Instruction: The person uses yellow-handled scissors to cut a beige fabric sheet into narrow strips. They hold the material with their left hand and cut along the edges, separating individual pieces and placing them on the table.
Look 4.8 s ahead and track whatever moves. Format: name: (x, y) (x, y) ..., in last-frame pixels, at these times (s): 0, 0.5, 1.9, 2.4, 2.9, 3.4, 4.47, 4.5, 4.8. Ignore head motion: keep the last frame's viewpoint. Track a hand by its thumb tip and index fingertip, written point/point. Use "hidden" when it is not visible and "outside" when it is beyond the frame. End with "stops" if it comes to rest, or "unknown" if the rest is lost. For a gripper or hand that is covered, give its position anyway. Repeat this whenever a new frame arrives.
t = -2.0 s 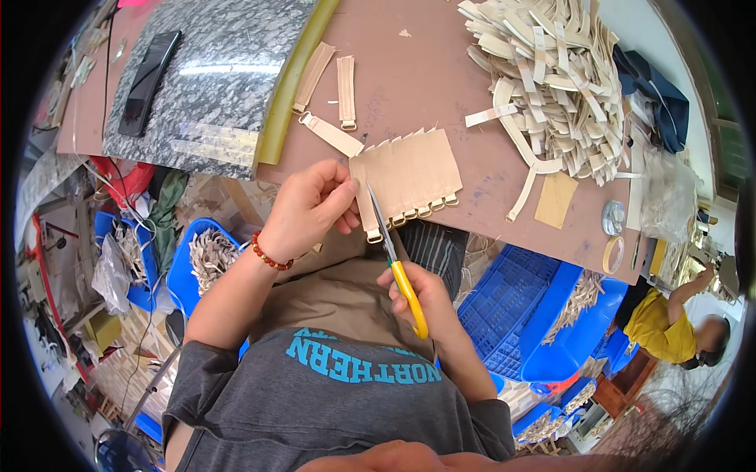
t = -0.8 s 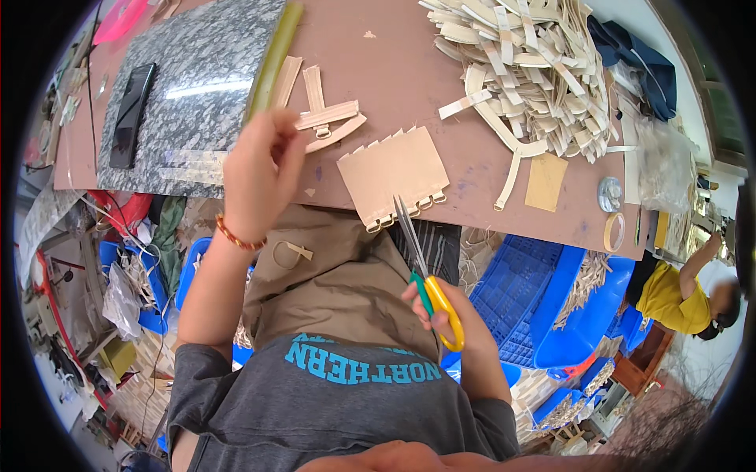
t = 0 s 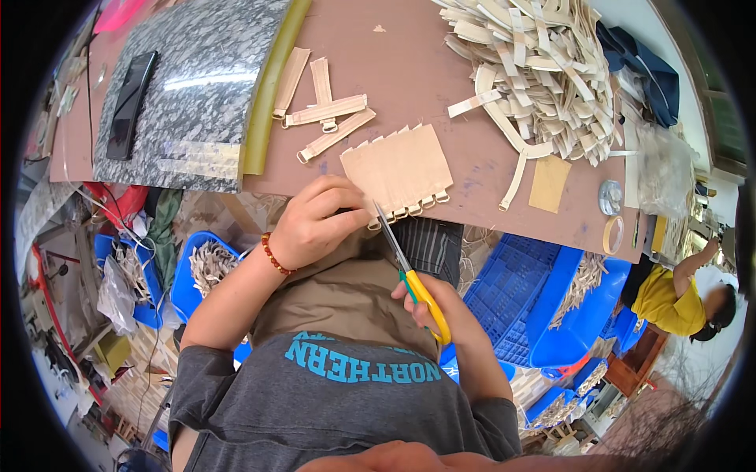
yellow and green handled scissors: (406, 270) (396, 258) (396, 233) (454, 282) (436, 272) (419, 260) (415, 254) (415, 254) (411, 242)
beige strip with metal ring: hidden hidden (363, 198) (319, 112) stops
left hand: (355, 218)/(363, 215) (359, 223)/(367, 220) (360, 226)/(362, 225) (359, 200)/(376, 189) (372, 219)/(388, 212) (372, 222)/(387, 213) (368, 221)/(382, 215) stops
right hand: (401, 306)/(400, 298) (389, 292)/(385, 289) (387, 270)/(394, 261) (449, 320)/(446, 303) (431, 309)/(428, 293) (447, 295)/(398, 282) (424, 286)/(401, 285) (418, 284)/(403, 286) (411, 278)/(404, 273)

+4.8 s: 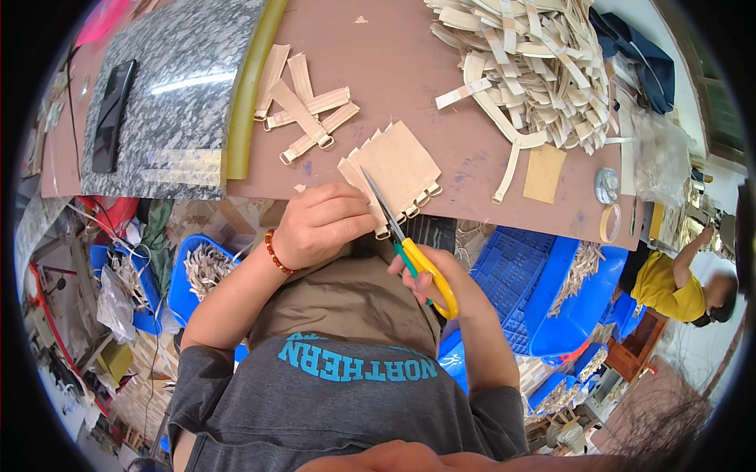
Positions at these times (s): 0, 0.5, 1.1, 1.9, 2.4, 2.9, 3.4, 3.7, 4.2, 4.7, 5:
yellow and green handled scissors: (403, 240) (409, 238) (408, 233) (444, 272) (423, 259) (422, 257) (417, 248) (415, 239) (413, 235) (455, 264) (457, 280)
beige fabric sheet with metal rings: (392, 171) (395, 166) (399, 164) (405, 169) (405, 173) (403, 173) (405, 178) (407, 177) (409, 176) (414, 174) (412, 171)
beige strip with metal ring: hidden (363, 200) (356, 212) (332, 121) stops
beige strip with metal ring: hidden hidden hidden hidden hidden hidden hidden hidden (380, 200) (351, 149) (333, 118)
left hand: (357, 224)/(371, 218) (359, 226)/(367, 220) (351, 239)/(360, 232) (379, 222)/(393, 212) (378, 225)/(393, 217) (376, 228)/(393, 218) (379, 232)/(392, 227) (379, 230)/(390, 227) (378, 232)/(390, 230) (339, 190)/(354, 173) (396, 228)/(414, 214)
right hand: (404, 276)/(397, 271) (402, 283)/(410, 265) (405, 282)/(422, 257) (444, 310)/(438, 292) (438, 296)/(408, 282) (440, 292)/(409, 286) (415, 284)/(408, 280) (413, 275)/(410, 270) (405, 279)/(414, 265) (448, 309)/(442, 287) (452, 320)/(449, 302)

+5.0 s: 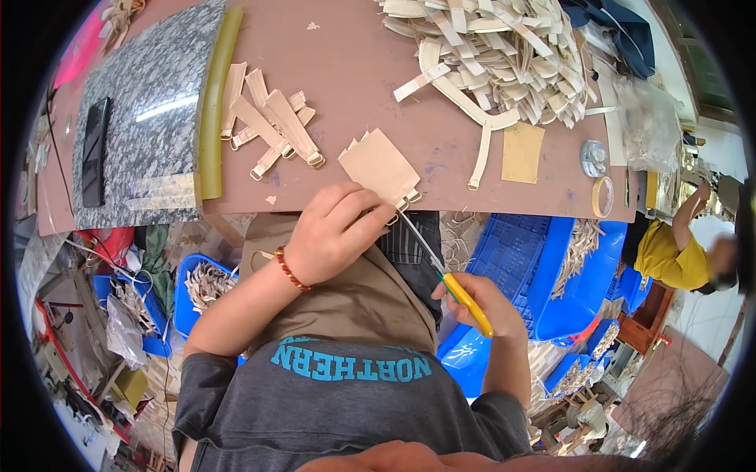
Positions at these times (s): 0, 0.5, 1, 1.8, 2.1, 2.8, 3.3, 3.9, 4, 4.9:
yellow and green handled scissors: (444, 273) (422, 260) (412, 249) (402, 231) (404, 234) (445, 269) (427, 256) (414, 237) (415, 233) (435, 234)
beige fabric sheet with metal rings: (379, 168) (380, 174) (380, 177) (383, 175) (384, 175) (383, 172) (382, 176) (387, 185) (388, 183) (401, 170)
beige strip with metal ring: hidden hidden hidden (363, 198) (360, 205) (301, 117) stops
left hand: (372, 227)/(386, 211) (368, 231)/(381, 217) (367, 231)/(380, 223) (364, 228)/(377, 226) (358, 242)/(369, 238) (377, 222)/(391, 208) (376, 224)/(388, 212) (373, 227)/(389, 223) unknown
right hand: (442, 314)/(438, 296) (417, 297)/(415, 281) (408, 286)/(409, 275) (395, 267)/(405, 264) (402, 271)/(406, 266) (442, 307)/(441, 292) (420, 296)/(423, 282) (407, 279)/(415, 265) (407, 274)/(414, 265) (368, 269)/(386, 250)

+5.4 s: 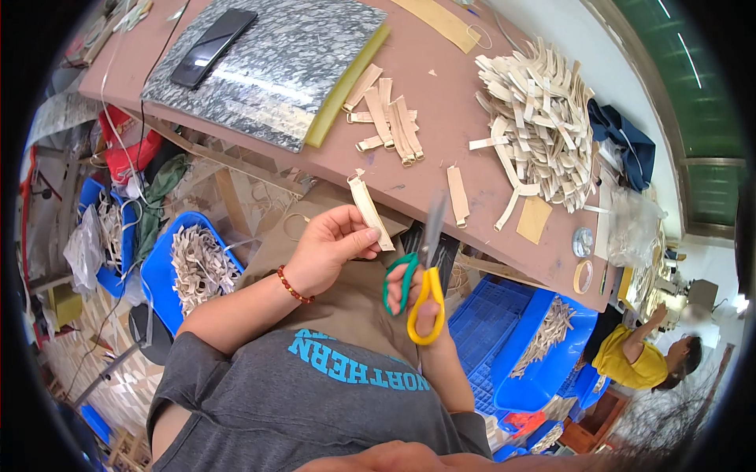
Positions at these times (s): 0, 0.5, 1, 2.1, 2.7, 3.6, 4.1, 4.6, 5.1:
yellow and green handled scissors: (423, 262) (397, 284) (395, 282) (398, 287) (392, 281) (394, 284) (395, 285) (394, 285) (433, 242)
beige strip with metal ring: (371, 214) (365, 205) (361, 201) (363, 205) (370, 215) (375, 229) (379, 235) (380, 238) (367, 269)
left hand: (374, 234)/(375, 227) (370, 225)/(367, 208) (366, 223)/(362, 204) (365, 222)/(362, 201) (362, 214)/(364, 202) (370, 227)/(374, 215) (376, 233)/(380, 221) (375, 234)/(383, 216) (363, 278)/(364, 270)
right hand: (423, 303)/(393, 276) (420, 322)/(372, 298) (420, 322)/(370, 298) (408, 321)/(379, 310) (417, 318)/(371, 299) (417, 317)/(374, 306) (412, 314)/(373, 306) (402, 313)/(375, 308) (387, 284)/(397, 269)

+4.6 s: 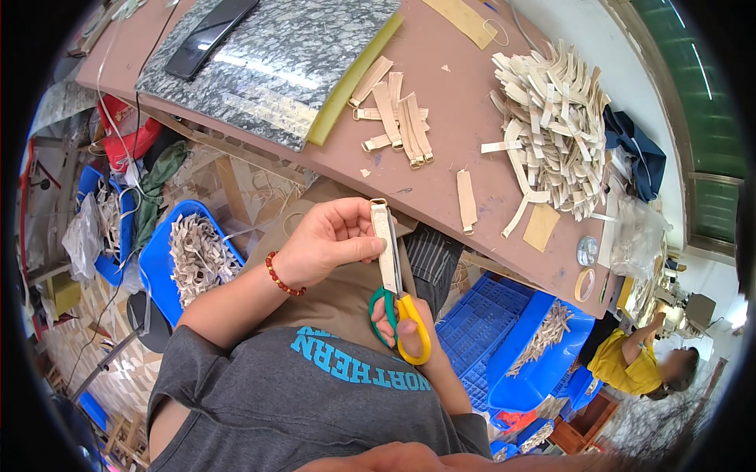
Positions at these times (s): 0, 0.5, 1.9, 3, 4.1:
yellow and green handled scissors: (397, 294) (439, 251) (415, 282) stops
beige strip with metal ring: (385, 247) (368, 278) (363, 217) (363, 222) (375, 237)
left hand: (380, 243)/(389, 224) (366, 291)/(367, 281) (369, 242)/(373, 214) (370, 240)/(369, 209) (358, 219)/(355, 192)
right hand: (404, 326)/(376, 315) (390, 293)/(400, 276) (386, 316)/(431, 289) (397, 302)/(436, 299) (391, 298)/(433, 293)

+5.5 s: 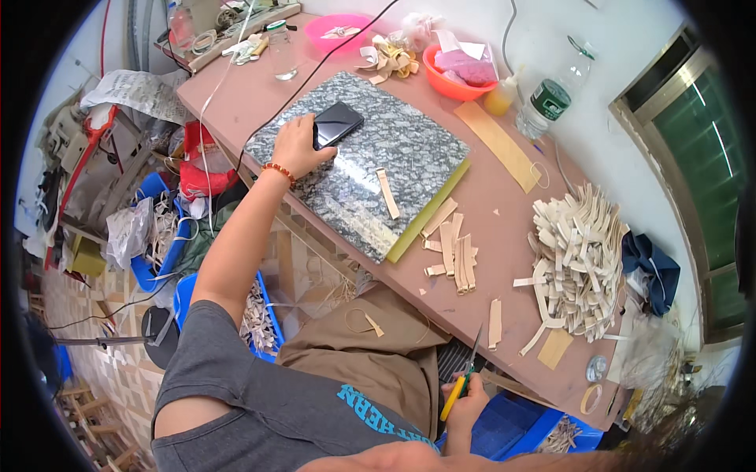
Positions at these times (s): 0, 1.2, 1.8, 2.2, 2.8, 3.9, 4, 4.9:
yellow and green handled scissors: (465, 374) (512, 320) (491, 320) (479, 357) (465, 366) (466, 362) (467, 362) (463, 355)
beige fabric sheet with metal rings: (495, 322) (495, 322) (466, 303) (444, 287) (437, 304) (445, 305) (446, 304) (449, 316)
left hand: (331, 149)/(312, 114) (440, 342)/(449, 330) (468, 304)/(469, 312) (453, 301)/(458, 284) (442, 313)/(448, 283) (448, 319)/(451, 292) (450, 319)/(453, 291) (448, 320)/(446, 294)
right hand: (442, 383)/(457, 379) (497, 331)/(514, 326) (471, 316)/(490, 316) (447, 371)/(477, 359) (440, 392)/(477, 370) (439, 380)/(479, 368) (443, 379)/(480, 372) (438, 370)/(475, 368)

